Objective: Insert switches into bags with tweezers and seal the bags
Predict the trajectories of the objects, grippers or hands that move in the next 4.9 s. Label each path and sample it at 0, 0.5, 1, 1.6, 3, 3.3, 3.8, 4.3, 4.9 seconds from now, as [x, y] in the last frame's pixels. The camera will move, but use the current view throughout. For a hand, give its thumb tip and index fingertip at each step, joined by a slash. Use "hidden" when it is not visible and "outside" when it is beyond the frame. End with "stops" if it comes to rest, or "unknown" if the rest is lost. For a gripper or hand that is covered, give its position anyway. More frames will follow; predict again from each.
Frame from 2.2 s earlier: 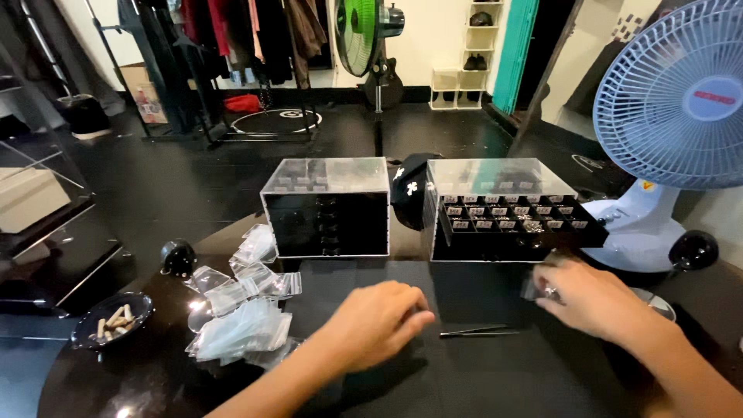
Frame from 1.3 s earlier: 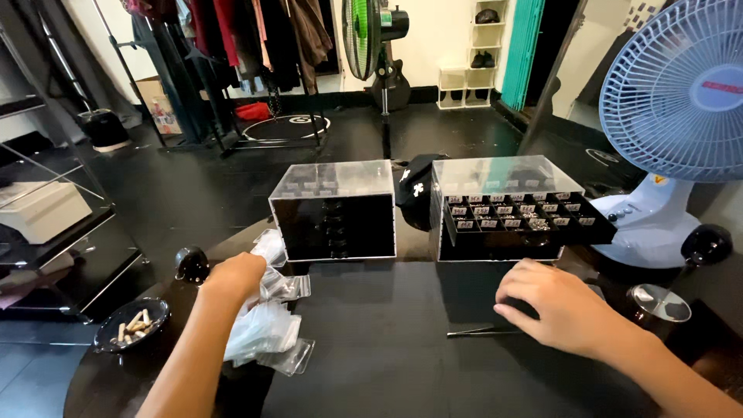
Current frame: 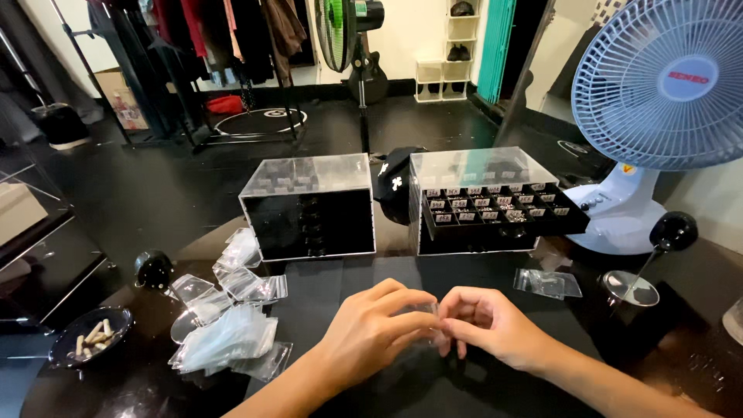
metal tweezers: hidden hidden hidden [451, 326] [550, 198] [550, 198] [553, 197] [457, 270] [460, 280]
small clear zip bag: [425, 327] [425, 343] [418, 330] [407, 313] [410, 318] [410, 317] [410, 319] [411, 313] [394, 289]
left hand: [434, 328]/[439, 326] [419, 320]/[434, 325] [451, 355]/[438, 309] [425, 325]/[416, 298] [426, 331]/[419, 304] [425, 331]/[419, 304] [425, 332]/[420, 305] [428, 332]/[419, 301] [405, 291]/[396, 294]
right hand: [438, 323]/[438, 330] [432, 332]/[438, 340] [435, 333]/[434, 331] [457, 323]/[455, 316] [559, 196]/[563, 196] [559, 197]/[561, 198] [567, 193]/[570, 194] [480, 265]/[479, 260] [466, 287]/[442, 275]

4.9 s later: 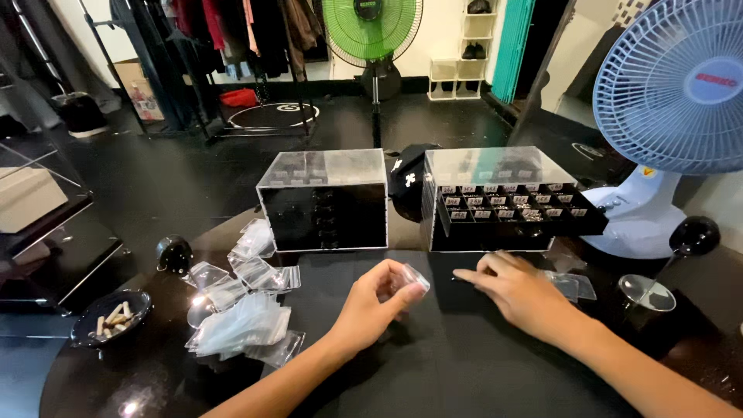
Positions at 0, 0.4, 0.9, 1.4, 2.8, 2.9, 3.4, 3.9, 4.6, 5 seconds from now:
metal tweezers: [483, 276] [500, 278] stops
small clear zip bag: [409, 284] [421, 296] [447, 324] [447, 322] [445, 322] [446, 321] [458, 310] [499, 275] [550, 280] [558, 280]
left hand: [420, 287]/[411, 289] [424, 293]/[420, 299] [443, 320]/[435, 318] [444, 318]/[438, 324] [438, 312]/[434, 319] [440, 311]/[438, 318] [442, 309]/[440, 313] [441, 318]/[446, 319] [425, 312]/[427, 314] [262, 263]/[261, 263]
right hand: [480, 286]/[457, 273] [479, 285]/[470, 264] [450, 312]/[446, 310] [451, 314]/[455, 320] [454, 311]/[458, 318] [453, 311]/[457, 316] [457, 303]/[459, 307] [498, 268]/[499, 274] [550, 268]/[564, 252] [506, 283]/[515, 285]

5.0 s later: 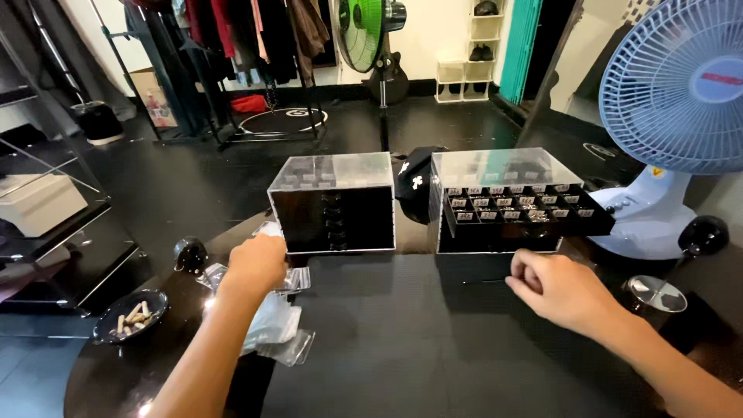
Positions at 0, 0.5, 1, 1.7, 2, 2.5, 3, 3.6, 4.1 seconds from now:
small clear zip bag: hidden hidden [452, 315] [446, 343] [448, 346] [445, 353] [453, 336] [429, 301] [428, 306]
left hand: [273, 264]/[272, 264] [285, 242]/[274, 253] [451, 309]/[456, 309] [443, 314]/[462, 315] [447, 307]/[452, 320] [445, 314]/[453, 330] [464, 361]/[469, 299] [445, 309]/[440, 280] [443, 315]/[439, 285]
right hand: [513, 284]/[522, 285] [499, 287]/[504, 293] [462, 315]/[456, 291] [463, 321]/[463, 333] [462, 324]/[470, 338] [455, 322]/[476, 334] [457, 324]/[467, 332] [477, 294]/[480, 299] [491, 280]/[493, 281]

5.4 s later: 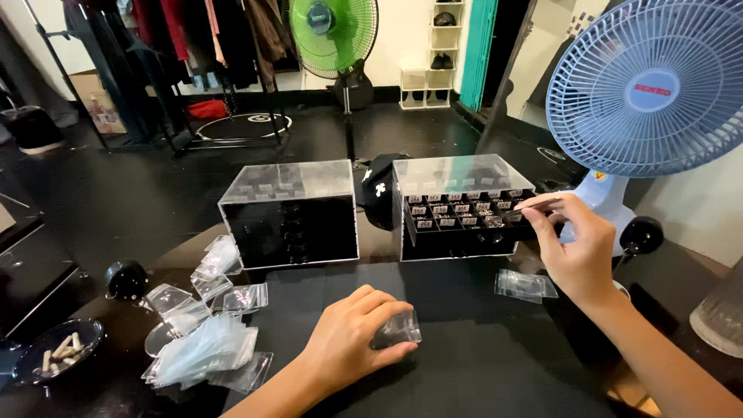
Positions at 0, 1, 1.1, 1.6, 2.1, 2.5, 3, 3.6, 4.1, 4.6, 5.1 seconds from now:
metal tweezers: [536, 208] [459, 276] [447, 288] [447, 284] [464, 285] stops
small clear zip bag: [398, 329] [384, 317] [376, 307] [381, 314] [403, 346] [412, 347] [409, 345] [409, 337] [410, 333] [455, 297] [516, 282]
left hand: [415, 344]/[408, 310] [409, 330]/[398, 302] [403, 322]/[380, 300] [383, 293]/[401, 298] [414, 325]/[407, 332] [411, 322]/[406, 334] [407, 318]/[401, 329] [403, 312]/[396, 326] [404, 315]/[397, 325] [409, 325]/[408, 325] [398, 324]/[400, 326]
right hand: [529, 207]/[524, 208] [463, 281]/[455, 275] [443, 296]/[440, 290] [452, 286]/[437, 278] [415, 323]/[417, 327] [418, 321]/[421, 326] [419, 319]/[423, 326] [423, 308]/[428, 320] [434, 291]/[436, 296] [454, 282]/[447, 290] [526, 269]/[521, 272]

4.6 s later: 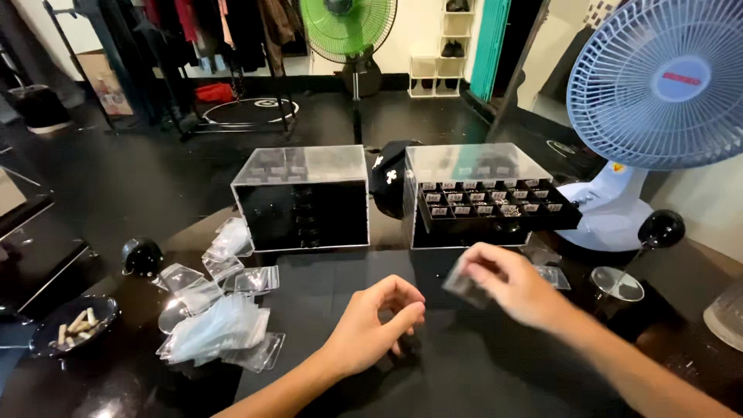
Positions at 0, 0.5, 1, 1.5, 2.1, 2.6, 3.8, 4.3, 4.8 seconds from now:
metal tweezers: [480, 271] [480, 271] [480, 271] [480, 271] [480, 271] [480, 271] [480, 271] [480, 271] [461, 272]
small clear zip bag: [469, 282] [527, 272] [546, 272] stops
small clear zip bag: [255, 280] [255, 280] [255, 280] [259, 280] [380, 266] [429, 328] [425, 342] [426, 327] [404, 299]
left hand: [421, 309]/[420, 309] [411, 307]/[412, 309] [278, 269]/[248, 269] [266, 270]/[252, 267] [369, 257]/[362, 257] [425, 311]/[420, 298] [419, 319]/[430, 324] [441, 334]/[440, 303] [419, 314]/[413, 282]
right hand: [466, 269]/[459, 276] [537, 259]/[532, 262] [461, 288]/[460, 283] [461, 290]/[458, 288] [446, 296]/[440, 293] [435, 313]/[440, 322] [427, 323]/[436, 337] [432, 320]/[437, 324] [463, 281]/[454, 267]

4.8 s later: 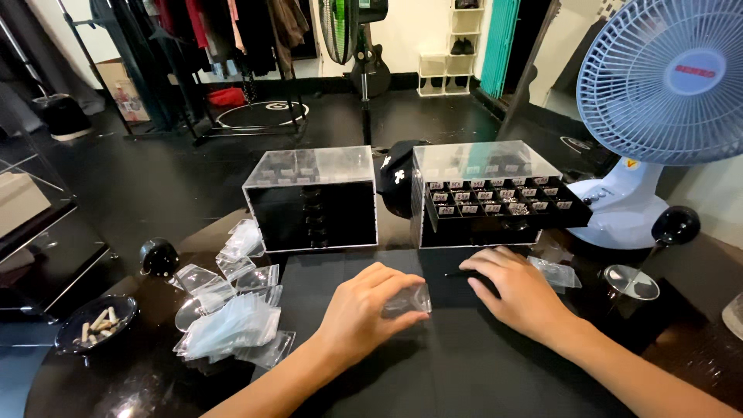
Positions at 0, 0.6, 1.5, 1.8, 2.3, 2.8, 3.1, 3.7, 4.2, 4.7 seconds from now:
metal tweezers: [469, 273] [459, 272] [559, 191] [557, 191] [480, 256] [473, 280] [465, 269] [489, 271] stops
small clear zip bag: [407, 301] [406, 297] [413, 306] [412, 307] [410, 298] [403, 292] [408, 301] [424, 314] [437, 313] [429, 318]
left hand: [427, 316]/[420, 284] [425, 310]/[417, 283] [430, 322]/[426, 291] [430, 321]/[424, 291] [427, 313]/[419, 281] [425, 312]/[414, 276] [409, 287]/[416, 279] [430, 306]/[425, 309] [427, 303]/[425, 310] [425, 309]/[424, 316]
right hand: [472, 282]/[463, 268] [467, 286]/[469, 280] [554, 194]/[559, 198] [561, 189]/[563, 195] [487, 253]/[483, 254] [469, 283]/[462, 277] [471, 273]/[457, 271] [436, 300]/[434, 302] [436, 302]/[438, 308] [433, 309]/[436, 314]

